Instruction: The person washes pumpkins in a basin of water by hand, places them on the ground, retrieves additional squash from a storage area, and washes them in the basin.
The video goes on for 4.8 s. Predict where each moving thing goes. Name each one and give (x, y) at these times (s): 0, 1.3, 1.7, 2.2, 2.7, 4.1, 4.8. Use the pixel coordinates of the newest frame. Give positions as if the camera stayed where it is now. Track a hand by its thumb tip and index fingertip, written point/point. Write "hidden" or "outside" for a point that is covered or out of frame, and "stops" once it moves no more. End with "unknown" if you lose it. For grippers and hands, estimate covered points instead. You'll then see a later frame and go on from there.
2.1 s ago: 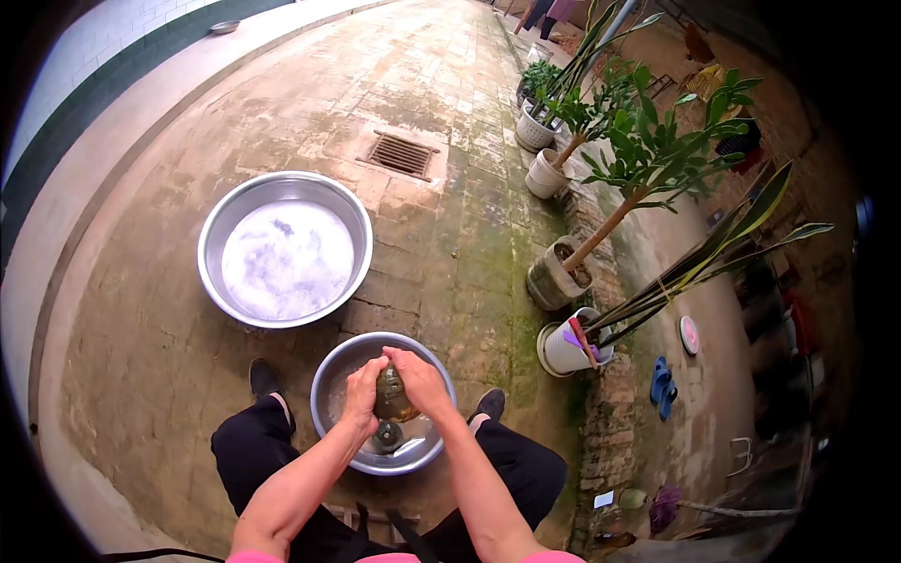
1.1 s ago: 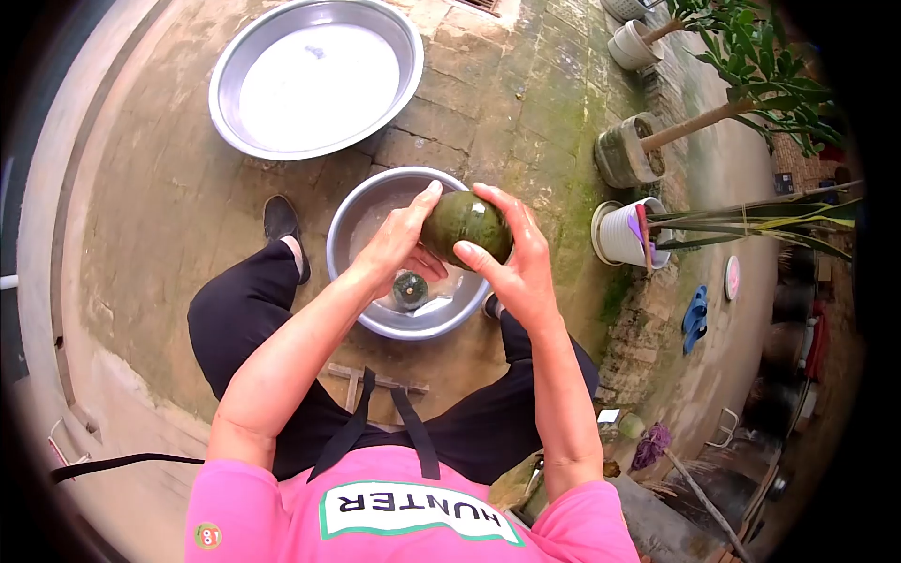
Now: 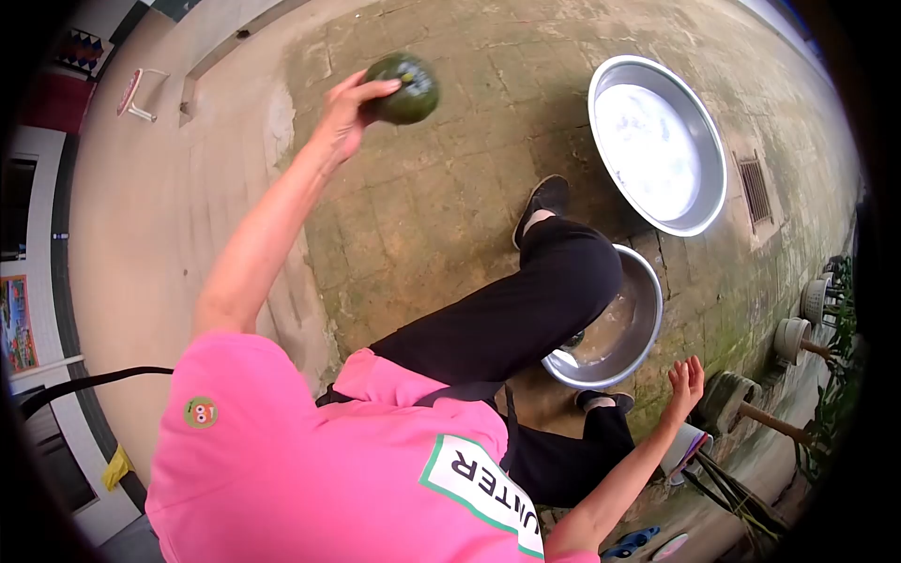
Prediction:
glossy olive-green pumpkin: (401, 89) (284, 291) stops
small dark green pumpkin: (574, 338) hidden hidden hidden (575, 330) (708, 400) (687, 377)
left hand: (392, 83)/(389, 69) (284, 295)/(280, 299) (285, 306)/(280, 308) (315, 271)/(308, 273) (459, 221)/(456, 208) (523, 159)/(528, 151) (649, 248)/(641, 231)
right hand: (686, 364)/(693, 356) (688, 364)/(684, 351) (653, 343)/(646, 335) (635, 362)/(631, 360) (568, 335)/(587, 339) (726, 398)/(715, 369) (704, 374)/(692, 357)

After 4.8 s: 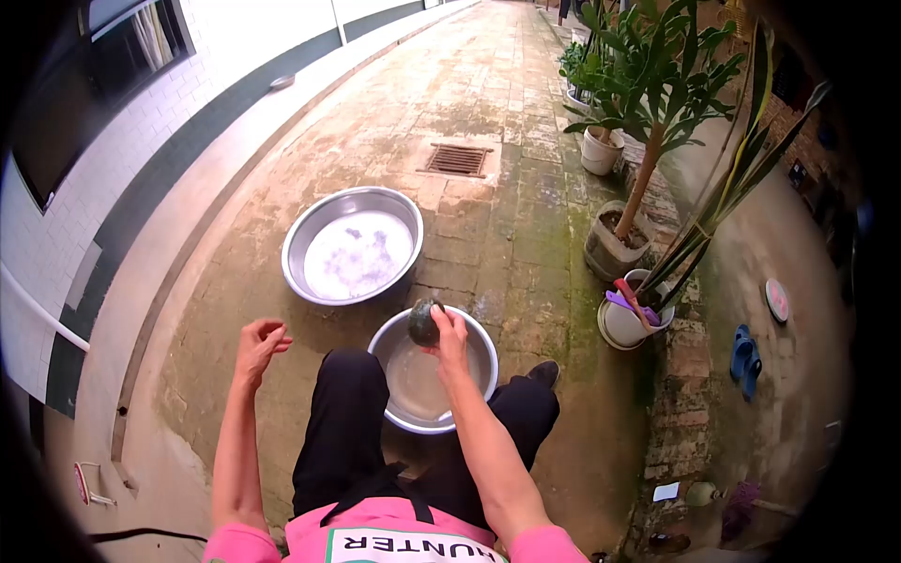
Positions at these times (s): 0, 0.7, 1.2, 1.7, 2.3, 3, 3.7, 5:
small dark green pumpkin: (427, 324) (392, 300) (227, 432) (250, 539) (260, 537) (267, 544) hidden hidden
left hand: (282, 327)/(284, 325) (393, 309)/(377, 288) (223, 427)/(216, 431) (245, 534)/(249, 543) (258, 533)/(258, 539) (260, 544)/(259, 546) (215, 405)/(210, 399) (421, 328)/(422, 318)
right hand: (435, 305)/(438, 308) (416, 299)/(419, 290) (411, 313)/(410, 310) (445, 309)/(443, 312) (450, 296)/(449, 295) (413, 321)/(413, 322) (478, 316)/(477, 339) (435, 347)/(443, 347)

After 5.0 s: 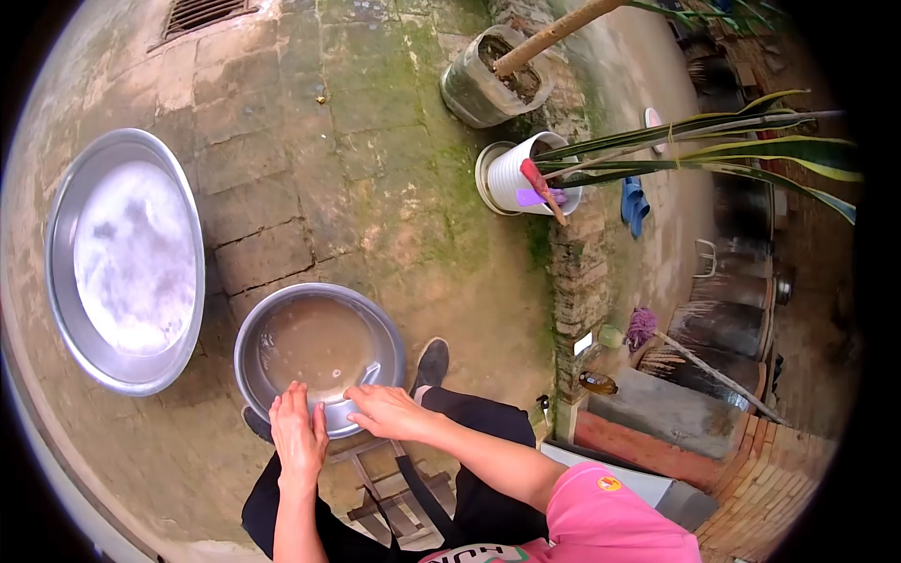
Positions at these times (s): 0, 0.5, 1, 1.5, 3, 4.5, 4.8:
left hand: (317, 407)/(302, 386) (342, 472)/(337, 449) (630, 489)/(642, 457) (749, 433)/(750, 417) (780, 322)/(779, 322) (783, 386)/(783, 391) (781, 389)/(780, 394)
right hand: (351, 415)/(351, 396) (562, 402)/(554, 396) (530, 555)/(523, 556) (652, 474)/(647, 473) (773, 356)/(772, 357) (771, 429)/(769, 434) (772, 430)/(770, 432)

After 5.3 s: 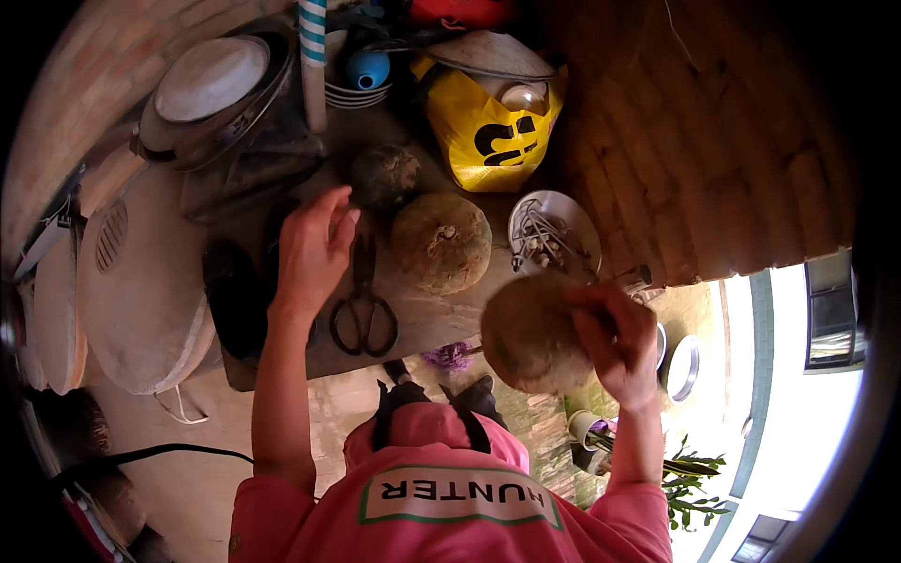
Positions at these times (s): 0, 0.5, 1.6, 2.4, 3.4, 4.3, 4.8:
mud-caked pumpkin with green patch: (539, 334) (579, 386) (589, 401) (418, 483) (381, 469) (409, 464) (400, 464)
dark speckled pumpkin: (384, 176) (398, 176) (434, 306) (420, 417) (368, 412) (400, 408) (394, 405)
left hand: (352, 214)/(348, 188) (384, 212)/(388, 137) (386, 339)/(432, 268) (389, 441)/(443, 407) (340, 442)/(392, 415) (361, 421)/(420, 404) (356, 414)/(417, 404)
right hand: (584, 314)/(578, 299) (611, 384)/(609, 376) (613, 406)/(614, 399) (455, 526)/(434, 519) (411, 516)/(387, 503) (445, 258)/(431, 245) (449, 245)/(434, 238)

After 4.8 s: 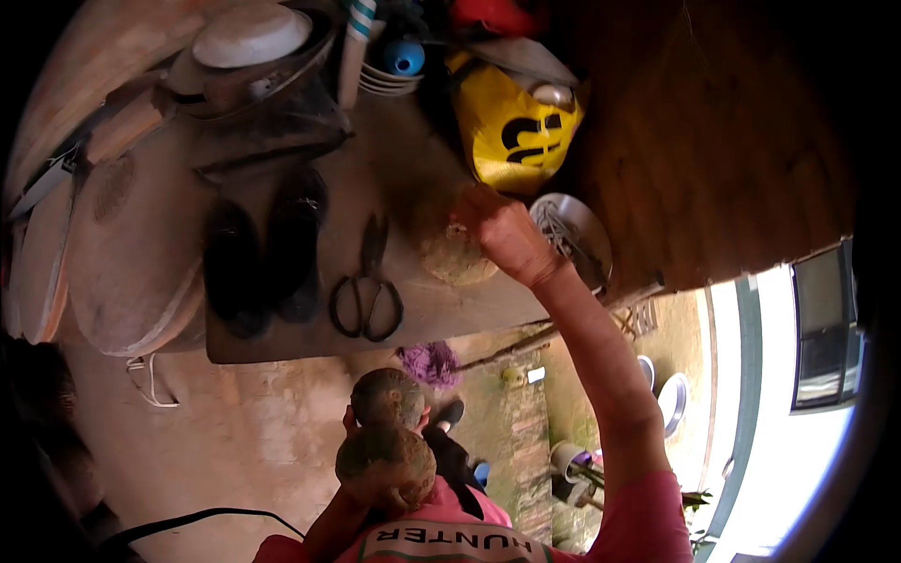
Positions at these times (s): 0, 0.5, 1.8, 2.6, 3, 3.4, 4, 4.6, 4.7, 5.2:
mud-caked pumpkin with green patch: (384, 469) (377, 473) (633, 452) (706, 385) (718, 375) (713, 366) (669, 384) (656, 383) (656, 382) (667, 378)
dark speckled pumpkin: (387, 400) (388, 421) (647, 433) (713, 378) (720, 378) (708, 378) (663, 397) (657, 398) (659, 396) (664, 386)
round mud-caked tan pumpkin: (453, 236) (480, 357) (675, 473) (716, 420) (720, 409) (690, 410) (625, 423) (612, 420) stops
left hand: (343, 406)/(412, 402) (380, 403)/(427, 408) (668, 413)/(659, 438) (725, 364)/(720, 384) (732, 365)/(726, 384) (721, 370)/(710, 385) (676, 394)/(663, 404) (669, 393)/(658, 403) (671, 389)/(661, 400) (674, 378)/(665, 392)
right hand: (472, 224)/(458, 213) (530, 373)/(545, 359) (685, 480)/(693, 477) (721, 425)/(725, 424) (723, 414)/(726, 414) (692, 415)/(693, 416) (624, 427)/(625, 428) (662, 408)/(660, 410) (673, 392)/(671, 396) (671, 380)/(674, 383)

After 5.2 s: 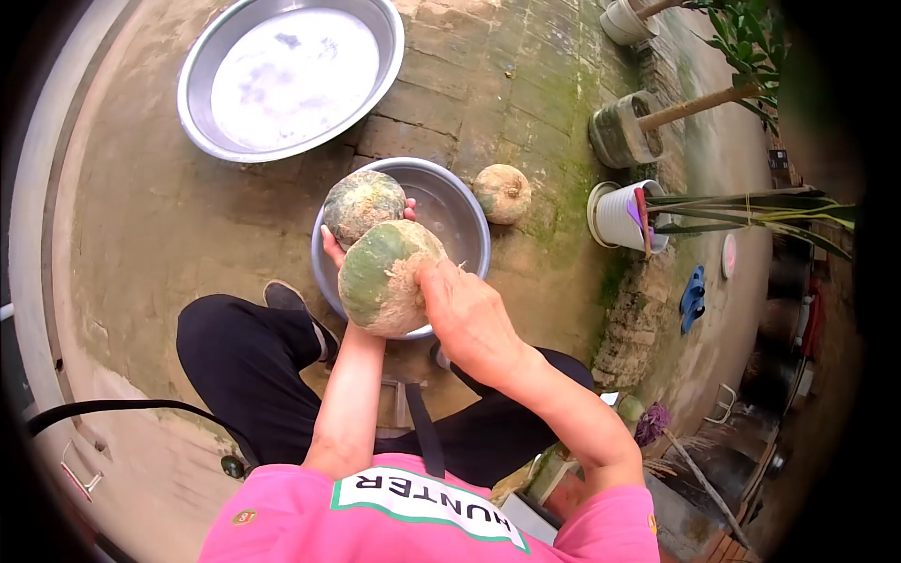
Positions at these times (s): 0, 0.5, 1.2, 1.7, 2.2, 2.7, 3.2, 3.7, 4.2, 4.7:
mud-caked pumpkin with green patch: (393, 279) (520, 269) stops
dark speckled pumpkin: (365, 207) (392, 209) (391, 237) (391, 237) (391, 237) (391, 237) (386, 237) (387, 240) (390, 238) (390, 227)
left hand: (323, 228)/(399, 199) (390, 204)/(395, 201) (392, 265)/(368, 207) (312, 209)/(387, 197) (358, 217)/(368, 220) (351, 206)/(355, 207) (384, 237)/(363, 226) (383, 244)/(369, 223) (381, 242)/(355, 236) (373, 223)/(353, 214)
right hand: (436, 303)/(429, 280) (537, 279)/(539, 256) (527, 276)/(537, 271) (610, 284)/(603, 306) (445, 275)/(440, 289) (447, 235)/(443, 236) (443, 222)/(435, 228) (448, 210)/(440, 217) (452, 210)/(444, 212) (416, 209)/(411, 208)

